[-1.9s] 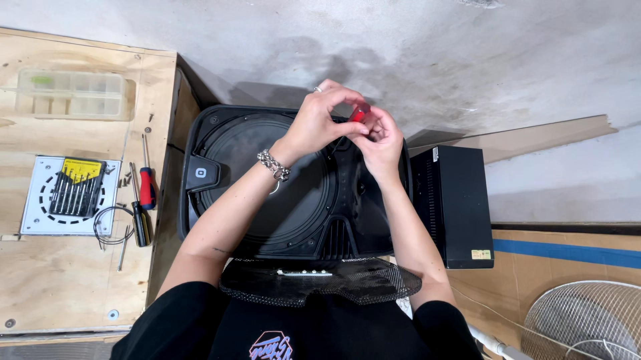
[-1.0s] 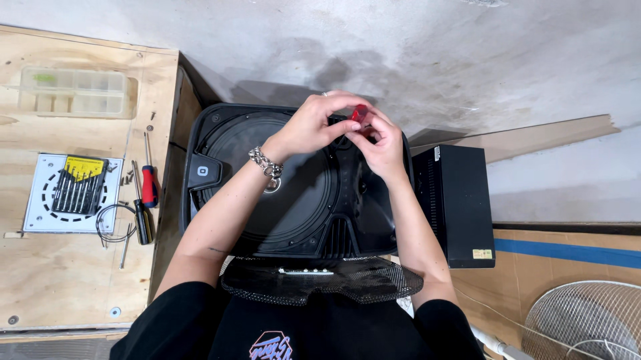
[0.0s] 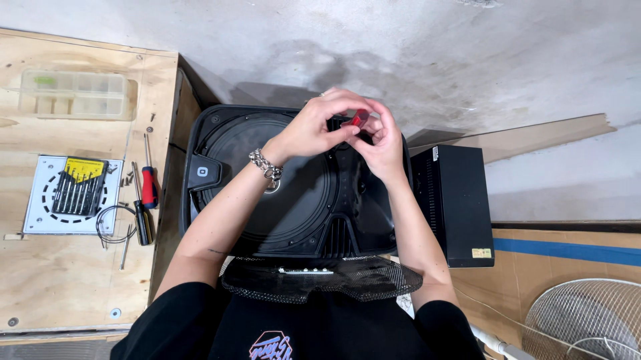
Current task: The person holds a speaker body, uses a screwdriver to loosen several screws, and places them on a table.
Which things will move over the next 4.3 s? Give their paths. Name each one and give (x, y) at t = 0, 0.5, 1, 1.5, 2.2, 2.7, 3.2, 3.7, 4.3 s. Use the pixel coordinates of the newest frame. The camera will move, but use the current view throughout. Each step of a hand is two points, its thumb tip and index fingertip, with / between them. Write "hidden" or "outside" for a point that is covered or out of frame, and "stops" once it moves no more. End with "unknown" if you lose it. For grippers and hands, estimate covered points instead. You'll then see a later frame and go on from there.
screwdriver with translucent red handle: (358, 119) (358, 123) (359, 123) (369, 123) (381, 121) (394, 123) (411, 150) (441, 165) (441, 168)
small dark screw: hidden hidden hidden hidden (333, 157) (334, 150) (224, 127) (162, 117) hidden
left hand: (361, 130)/(372, 111) (369, 143)/(374, 117) (368, 144)/(373, 113) (340, 140)/(343, 122) (332, 162)/(328, 155) (332, 154)/(330, 149) (222, 131)/(221, 126) (166, 127)/(167, 126) (165, 124)/(164, 124)
right hand: (345, 136)/(366, 100) (345, 136)/(363, 105) (344, 138)/(365, 104) (352, 136)/(358, 117) (368, 134)/(378, 110) (381, 133)/(392, 112) (397, 156)/(412, 138) (430, 170)/(443, 156) (430, 173)/(444, 158)

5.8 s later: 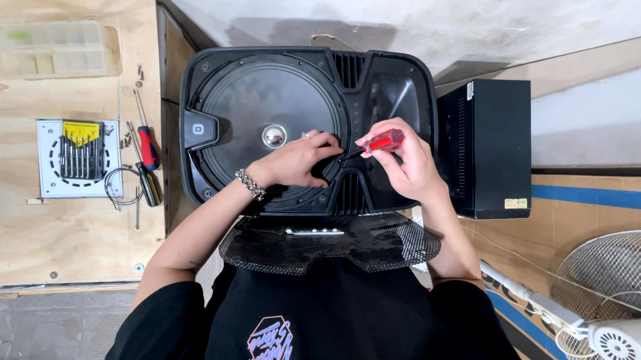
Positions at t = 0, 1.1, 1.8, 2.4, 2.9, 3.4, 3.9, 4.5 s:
screwdriver with translucent red handle: (384, 141) (374, 141) (370, 129) (373, 127) (367, 130) (371, 127) (362, 108) (368, 126)
left hand: (324, 187)/(340, 154) (370, 152)/(386, 130) (369, 140)/(379, 117) (370, 144)/(377, 122) (364, 142)/(382, 128) (373, 144)/(380, 115) (374, 125)/(368, 98) (373, 141)/(384, 115)
right hand: (375, 147)/(371, 135) (348, 155)/(355, 155) (347, 151)/(349, 144) (346, 148)/(346, 148) (345, 159)/(345, 155) (339, 137)/(339, 137) (322, 130)/(325, 114) (334, 152)/(332, 146)

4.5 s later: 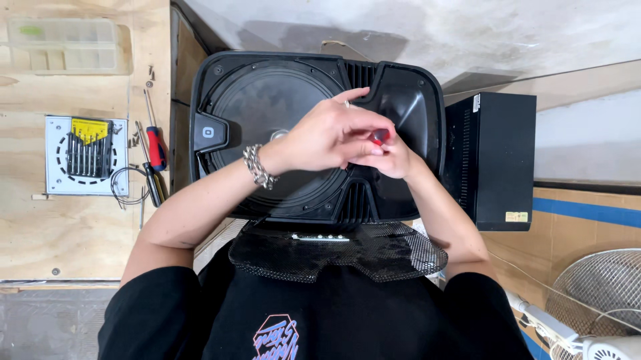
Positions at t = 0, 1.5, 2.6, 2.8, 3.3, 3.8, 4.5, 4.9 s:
screwdriver with translucent red handle: (379, 137) (378, 163) (364, 124) (363, 120) (374, 121) (389, 137) (376, 141) (385, 141)
left hand: (384, 153)/(397, 128) (373, 177)/(395, 166) (364, 133)/(368, 116) (359, 130)/(370, 105) (377, 135)/(380, 118) (383, 163)/(398, 121) (360, 149)/(383, 122) (380, 150)/(390, 137)
right hand: (342, 160)/(341, 154) (379, 179)/(350, 145) (350, 152)/(353, 138) (350, 149)/(351, 133) (355, 146)/(360, 139) (371, 154)/(379, 141) (359, 157)/(367, 144) (360, 160)/(374, 148)

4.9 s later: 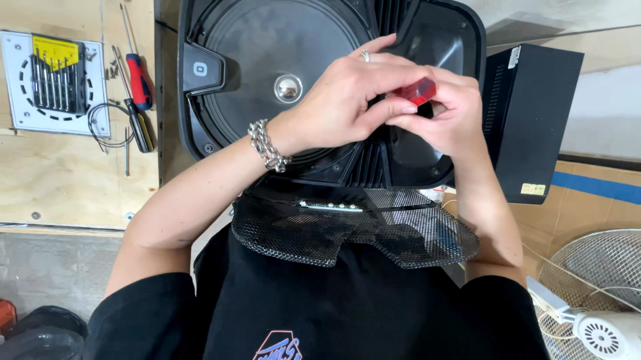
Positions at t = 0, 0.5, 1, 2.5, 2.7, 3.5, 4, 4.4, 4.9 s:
screwdriver with translucent red handle: (418, 92) (403, 113) (401, 109) (403, 129) (409, 87) (390, 75) (392, 93) (397, 113) (386, 73)
left hand: (414, 101)/(428, 85) (405, 126)/(423, 122) (410, 133)/(423, 104) (405, 146)/(432, 132) (411, 118)/(417, 80) (400, 104)/(400, 70) (395, 120)/(411, 91) (401, 140)/(406, 130) (400, 104)/(394, 67)
right hand: (381, 114)/(399, 100) (382, 135)/(381, 113) (386, 132)/(377, 117) (395, 143)/(385, 130) (377, 117)/(386, 104) (368, 107)/(380, 93) (378, 116)/(368, 101) (371, 140)/(373, 126) (369, 104)/(370, 91)

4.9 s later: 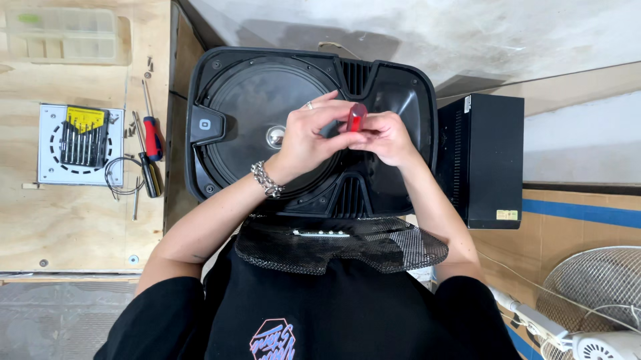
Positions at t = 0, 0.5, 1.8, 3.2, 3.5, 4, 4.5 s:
screwdriver with translucent red handle: (356, 118) (361, 131) (362, 148) (373, 128) (376, 136) (362, 130) (368, 140)
left hand: (368, 140)/(360, 113) (361, 146)/(368, 123) (373, 166)/(386, 146) (367, 149)/(389, 127) (367, 148)/(392, 140) (374, 148)/(363, 126) (371, 155)/(376, 142)
right hand: (346, 144)/(346, 133) (348, 148)/(358, 143) (350, 159)/(353, 148) (364, 152)/(350, 127) (363, 151)/(344, 138) (347, 152)/(357, 134) (356, 154)/(361, 148)

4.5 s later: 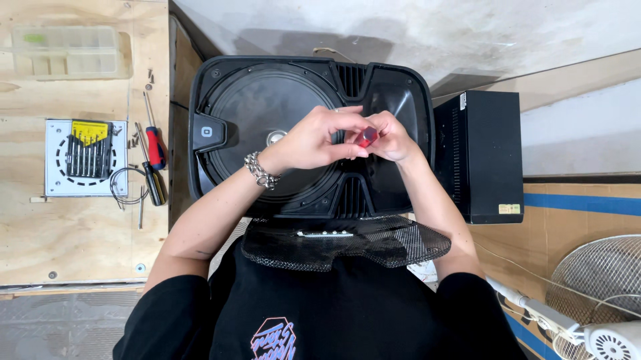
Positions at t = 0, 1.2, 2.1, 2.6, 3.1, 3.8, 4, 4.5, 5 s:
screwdriver with translucent red handle: (366, 138) (363, 116) (373, 135) (356, 128) (361, 129) (364, 130) (372, 127) (397, 120) (394, 118)
left hand: (368, 152)/(373, 139) (364, 138)/(358, 104) (365, 147)/(388, 112) (374, 151)/(367, 116) (373, 146)/(358, 126) (375, 153)/(350, 138) (349, 149)/(347, 131) (340, 168)/(340, 159) (342, 165)/(339, 161)
right hand: (355, 152)/(359, 147) (356, 139)/(355, 128) (358, 158)/(352, 144) (349, 155)/(347, 142) (347, 152)/(352, 135) (351, 152)/(358, 140) (358, 144)/(355, 137) (381, 141)/(378, 118) (379, 139)/(383, 110)

